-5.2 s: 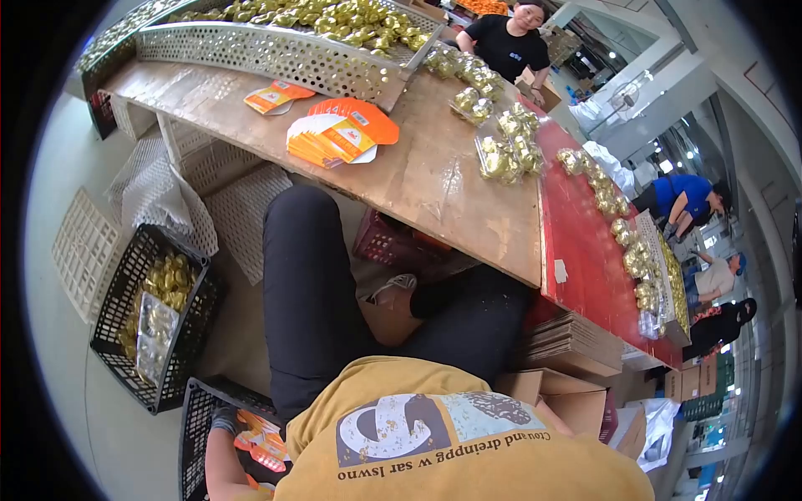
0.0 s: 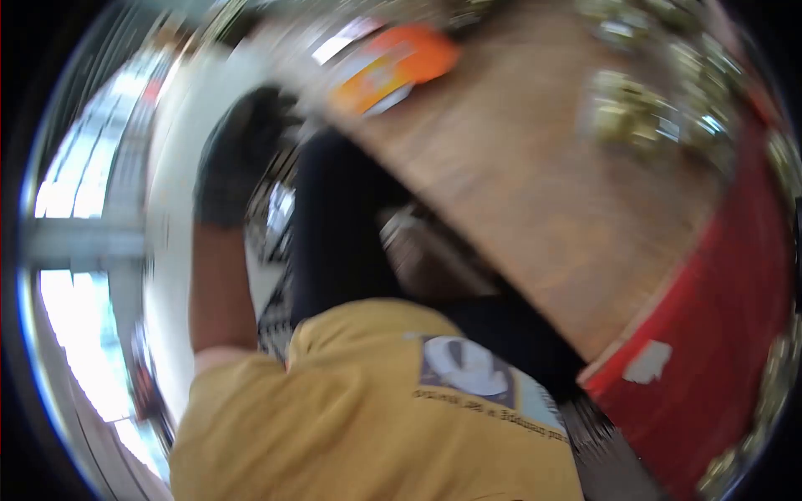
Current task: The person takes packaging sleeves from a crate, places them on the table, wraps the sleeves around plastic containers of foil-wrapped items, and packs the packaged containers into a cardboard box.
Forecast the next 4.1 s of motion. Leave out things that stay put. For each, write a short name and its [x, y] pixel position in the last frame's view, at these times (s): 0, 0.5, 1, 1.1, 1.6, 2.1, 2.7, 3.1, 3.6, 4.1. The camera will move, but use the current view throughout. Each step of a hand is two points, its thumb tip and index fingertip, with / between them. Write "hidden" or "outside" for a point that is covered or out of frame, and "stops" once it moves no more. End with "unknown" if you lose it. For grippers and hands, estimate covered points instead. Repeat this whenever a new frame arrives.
empty clear plastic clamshell: hidden hidden hidden hidden hidden hidden [731, 469] [716, 442] [716, 442] [734, 452]
clear container of gold foil items: hidden hidden [711, 477] [711, 477] [711, 477] [700, 471] [726, 420] [747, 294] [677, 227] [677, 227]
clear container of gold foil items: hidden hidden hidden hidden [717, 488] [713, 485] [738, 438] [764, 347] [772, 265] [772, 265]
clear container of gold foil items: hidden hidden hidden hidden [745, 436] [745, 436] [745, 436] [745, 436] hidden [745, 257]
left hand: [238, 112]/[275, 93] [287, 258]/[285, 253] [333, 189]/[331, 183] [333, 186]/[330, 179] [414, 187]/[416, 155] [629, 396]/[663, 377] [635, 393]/[664, 382] [629, 384]/[657, 380] [640, 383]/[663, 378] [639, 386]/[663, 385]

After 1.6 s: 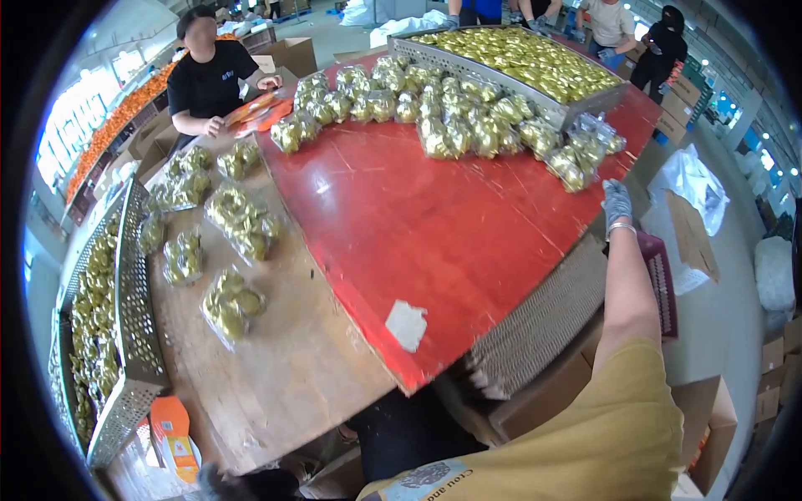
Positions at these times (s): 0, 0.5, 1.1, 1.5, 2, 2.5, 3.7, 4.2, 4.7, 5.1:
empty clear plastic clamshell: [599, 133] [599, 133] [562, 145] [511, 202] [511, 202] [524, 167] hidden hidden hidden hidden
clear container of gold foil items: [571, 168] [580, 176] [504, 187] [367, 210] [283, 310] stops
clear container of gold foil items: [589, 148] [595, 149] [529, 156] [418, 172] [316, 206] stops
clear container of gold foil items: [540, 137] [540, 137] [540, 137] [540, 137] [512, 130] [350, 202] stops
left hand: [240, 471]/[222, 460] [431, 341]/[426, 302] [425, 338]/[424, 305] [418, 343]/[421, 313] [417, 333]/[419, 307] [421, 334]/[425, 306] [424, 330]/[429, 302] unknown
right hand: [604, 180]/[608, 180] [612, 147]/[605, 148] [546, 153]/[546, 154] [421, 186]/[447, 183] [508, 135]/[520, 128] [547, 143]/[542, 139] [545, 133]/[555, 130] unknown

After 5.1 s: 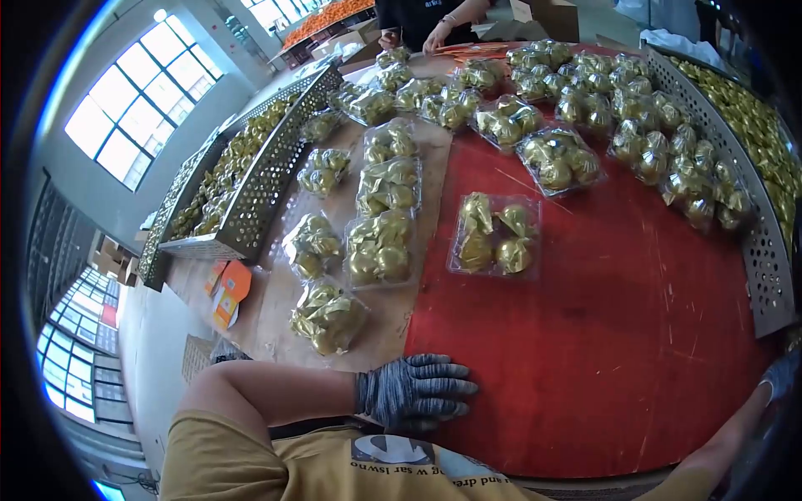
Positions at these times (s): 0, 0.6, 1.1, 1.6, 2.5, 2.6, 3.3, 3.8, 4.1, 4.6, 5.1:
clear container of gold foil items: [328, 316] [328, 316] [328, 316] [298, 293] [270, 285] stops
clear container of gold foil items: [496, 234] [496, 234] [496, 234] [457, 210] [391, 245] stops
clear container of gold foil items: hidden [782, 359] [694, 337] [506, 207] [428, 306] stops
clear container of gold foil items: hidden hidden hidden hidden [693, 148] [693, 148] [623, 143] [483, 143] [472, 145] stops
clear container of gold foil items: [731, 200] [731, 200] [731, 200] [731, 200] [721, 177] [724, 176] [708, 220] [708, 220] [697, 220] [533, 150] [125, 352]
clear container of gold foil items: [693, 188] [693, 188] [693, 188] [693, 188] [693, 188] [693, 188] [693, 188] [693, 188] [676, 287] [566, 235] hidden
clear container of gold foil items: [639, 150] [639, 150] [639, 150] [639, 150] [639, 150] [639, 150] [627, 200] [579, 194] [579, 194] [505, 159] [327, 244]
left hand: [437, 423]/[466, 408] [438, 428]/[467, 417] [385, 419]/[402, 405] [302, 335]/[305, 324] [355, 371]/[366, 353] [354, 350]/[358, 354] [364, 370]/[384, 357] [377, 389]/[391, 350] [377, 389]/[389, 349] [370, 390]/[376, 349] [367, 384]/[377, 353]

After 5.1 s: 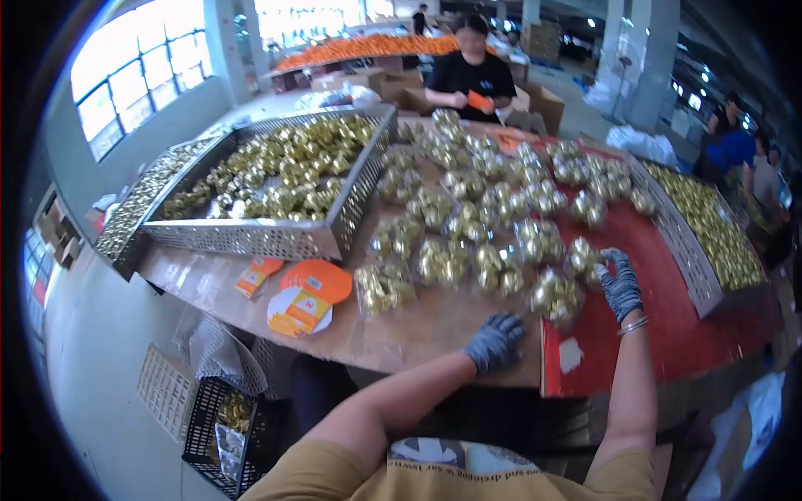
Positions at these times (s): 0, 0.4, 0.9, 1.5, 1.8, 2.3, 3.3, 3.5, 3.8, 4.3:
clear container of gold foil items: [584, 259] [416, 372] [416, 372] hidden hidden hidden hidden hidden hidden hidden
left hand: [520, 355]/[524, 331] [381, 452]/[374, 323] [298, 469]/[243, 400] [165, 398]/[131, 385] [224, 440]/[221, 437] [306, 340]/[290, 321] [324, 496]/[331, 499] [315, 498]/[314, 500] outside outside
right hand: [597, 269]/[605, 255] [590, 381]/[604, 373] [561, 395]/[575, 382] [501, 368]/[504, 354] [421, 372]/[419, 359] [426, 376]/[424, 364] [413, 375]/[412, 354] [410, 374]/[410, 353] [409, 379]/[406, 359] [407, 382]/[401, 366]

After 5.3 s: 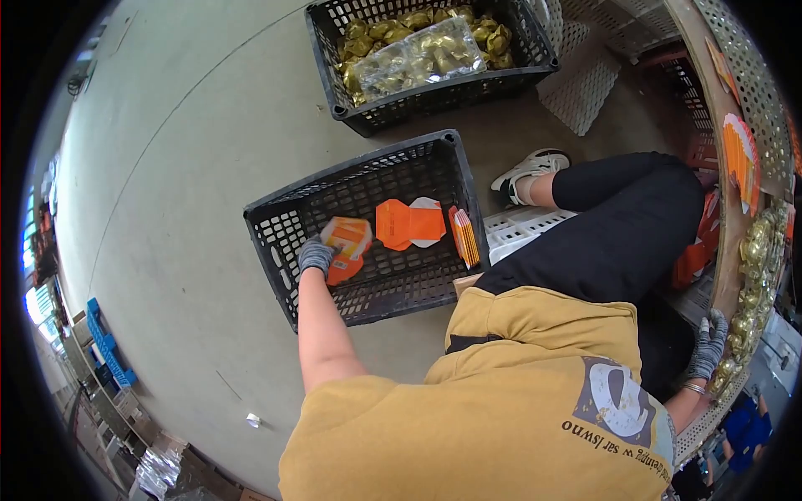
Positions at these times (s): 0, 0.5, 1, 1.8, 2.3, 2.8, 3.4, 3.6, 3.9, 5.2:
stack of orange sleeves: [464, 237] [464, 237] [464, 237] [452, 240] [435, 240] [438, 238] [398, 231] [423, 194] [712, 250] [710, 320]
orange printed sleeve: [343, 248] [417, 233] [410, 234] hidden hidden hidden hidden hidden hidden hidden
plain orange and white sleeve: [410, 223] [421, 232] [432, 241] [428, 246] hidden hidden hidden hidden hidden hidden
left hand: [344, 249]/[327, 243] [419, 237]/[410, 206] [403, 223]/[396, 216] [460, 206]/[455, 214] [421, 241]/[411, 213] [430, 243]/[408, 213] [398, 239]/[382, 229] [420, 212]/[404, 179] [703, 262]/[702, 227] [744, 187]/[757, 157]
right hand: [707, 322]/[714, 312] [703, 326]/[711, 316] [703, 326]/[712, 317] [705, 321]/[712, 315] [705, 321]/[711, 317] [704, 321]/[712, 316] [705, 320]/[711, 314] [715, 305]/[726, 298] [700, 310]/[718, 278] [710, 349]/[711, 335]

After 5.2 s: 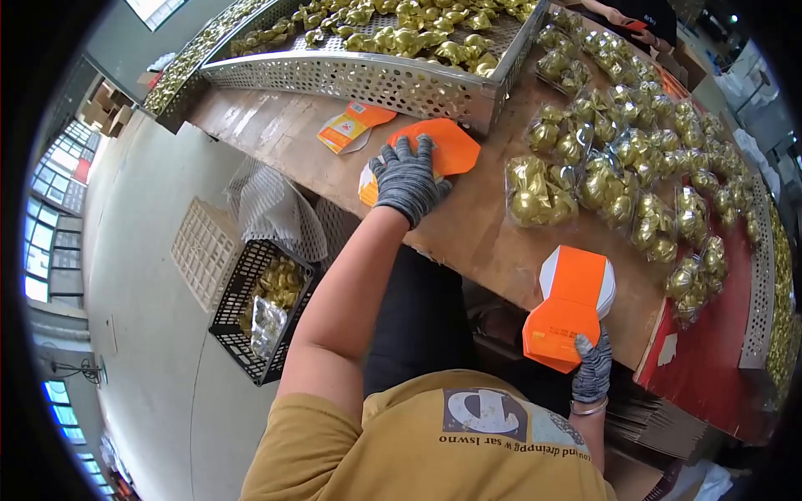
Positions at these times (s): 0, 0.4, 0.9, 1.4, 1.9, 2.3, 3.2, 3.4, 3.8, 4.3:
fanned pile of orange sleeves: [424, 160] [415, 158] [412, 154] [410, 157] [410, 158] [397, 164] stops
stack of orange sleeves: [570, 307] [575, 306] [591, 374] [536, 355] [477, 196] [450, 165] [469, 199] [468, 209] [478, 226] [506, 258]
left hand: [444, 185]/[424, 139] [430, 178]/[403, 132] [430, 180]/[410, 131] [432, 185]/[404, 135] [431, 185]/[399, 132] [414, 154]/[399, 140] [457, 215]/[446, 180] [450, 214]/[441, 185] [453, 232]/[452, 205] [477, 262]/[477, 235]
right hand: [582, 340]/[588, 315] [587, 339]/[589, 316] [588, 410]/[601, 387] [560, 391]/[562, 361] [489, 202]/[510, 190] [449, 210]/[472, 194] [497, 225]/[518, 206] [498, 229]/[510, 228] [506, 252]/[512, 250] [547, 248]/[551, 246]

